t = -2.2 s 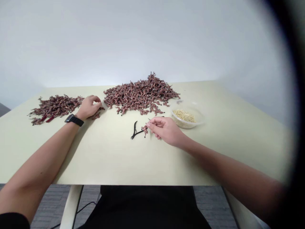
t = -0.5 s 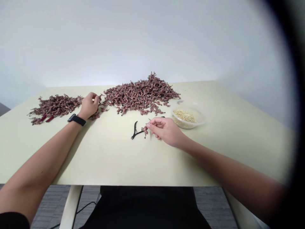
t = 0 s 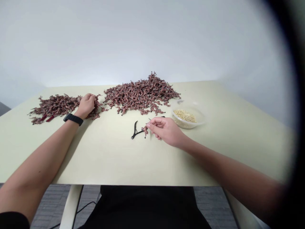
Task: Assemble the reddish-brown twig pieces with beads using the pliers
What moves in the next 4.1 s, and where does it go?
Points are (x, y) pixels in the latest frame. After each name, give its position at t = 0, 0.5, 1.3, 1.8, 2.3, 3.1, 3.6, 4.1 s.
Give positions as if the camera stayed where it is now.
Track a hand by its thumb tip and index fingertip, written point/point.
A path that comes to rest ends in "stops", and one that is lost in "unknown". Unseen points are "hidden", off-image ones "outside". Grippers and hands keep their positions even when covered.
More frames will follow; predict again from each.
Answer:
small bunch of reddish-brown twig pieces: (97, 110) (97, 112) (99, 113) (99, 113) (101, 111) (99, 110) (104, 106) (105, 103)
left hand: (96, 96)/(97, 100) (103, 105)/(103, 106) (108, 105)/(109, 104) (108, 104)/(106, 100) (108, 104)/(108, 95) (92, 115)/(81, 118) (104, 110)/(99, 110) (107, 103)/(97, 96)

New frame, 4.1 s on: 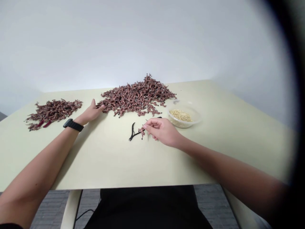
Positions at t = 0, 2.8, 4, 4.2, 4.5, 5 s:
left hand: (104, 106)/(94, 100) (144, 130)/(144, 127) (145, 129)/(143, 139) (145, 129)/(143, 139) (145, 129)/(143, 139) (146, 131)/(146, 140)
right hand: (144, 126)/(146, 131) (178, 106)/(178, 109) (150, 122)/(148, 123) (150, 123)/(146, 124) (150, 123)/(146, 125) (147, 125)/(148, 127)

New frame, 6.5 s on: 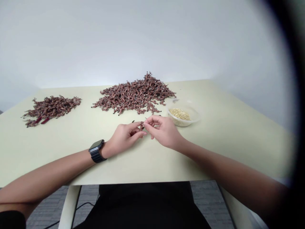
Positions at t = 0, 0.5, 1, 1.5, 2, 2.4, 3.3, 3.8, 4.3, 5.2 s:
left hand: (146, 133)/(144, 133) (146, 133)/(144, 139) (146, 132)/(144, 136) (147, 133)/(145, 137) (144, 135)/(146, 130) (146, 133)/(143, 141) (143, 134)/(145, 124) (143, 133)/(145, 121) (140, 131)/(145, 121) (144, 134)/(147, 123)
right hand: (145, 125)/(145, 127) (146, 126)/(146, 128) (146, 126)/(144, 127) (146, 126)/(146, 128) (144, 127)/(147, 131) (148, 127)/(145, 129) (143, 128)/(148, 131) (144, 126)/(147, 128) (124, 162)/(121, 165) (127, 148)/(123, 147)

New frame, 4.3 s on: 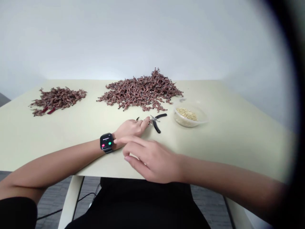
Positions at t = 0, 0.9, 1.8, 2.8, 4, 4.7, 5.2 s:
reddish-brown twig piece: (149, 123) hidden (143, 114) (144, 118) stops
left hand: (144, 128)/(150, 118) (148, 131)/(152, 121) (146, 118)/(146, 121) (147, 123)/(143, 126) stops
right hand: (129, 158)/(126, 160) (133, 143)/(128, 142) (149, 115)/(148, 117) (148, 118)/(148, 120) (145, 116)/(147, 120) (149, 118)/(146, 120) (145, 117)/(147, 121)

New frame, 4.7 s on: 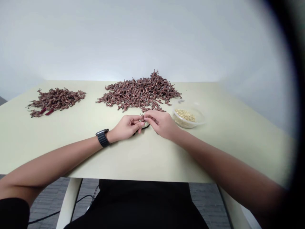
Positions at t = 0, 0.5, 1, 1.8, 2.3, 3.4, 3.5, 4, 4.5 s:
left hand: (147, 123)/(145, 128) (146, 124)/(144, 126) (147, 124)/(145, 127) (144, 123)/(144, 121) (146, 123)/(147, 122) (139, 110)/(140, 114) (142, 114)/(143, 120) (145, 118)/(138, 129) (148, 122)/(144, 131)
right hand: (148, 119)/(145, 121) (144, 118)/(146, 122) (145, 118)/(146, 118) (146, 117)/(147, 120) (148, 119)/(145, 120) (159, 104)/(156, 113) (157, 105)/(155, 113) (144, 119)/(149, 114) (142, 129)/(146, 116)

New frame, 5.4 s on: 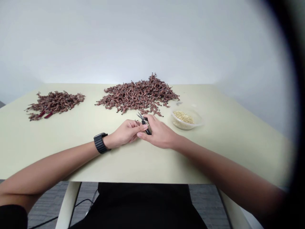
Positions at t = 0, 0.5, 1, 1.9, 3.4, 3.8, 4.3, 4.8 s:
reddish-brown twig piece: (138, 123) (139, 125) (140, 125) (139, 122) (138, 119) (137, 118) (133, 115) (137, 118)
left hand: (149, 126)/(137, 137) (148, 132)/(138, 136) (149, 130)/(143, 137) (147, 124)/(138, 131) (145, 121)/(137, 129) (143, 119)/(138, 127) (137, 116)/(135, 121) (138, 121)/(137, 126)
right hand: (139, 134)/(143, 117) (144, 133)/(148, 127) (146, 130)/(149, 127) (144, 127)/(148, 123) (143, 125)/(146, 121) (146, 122)/(146, 117) (150, 125)/(151, 120) (150, 128)/(149, 121)

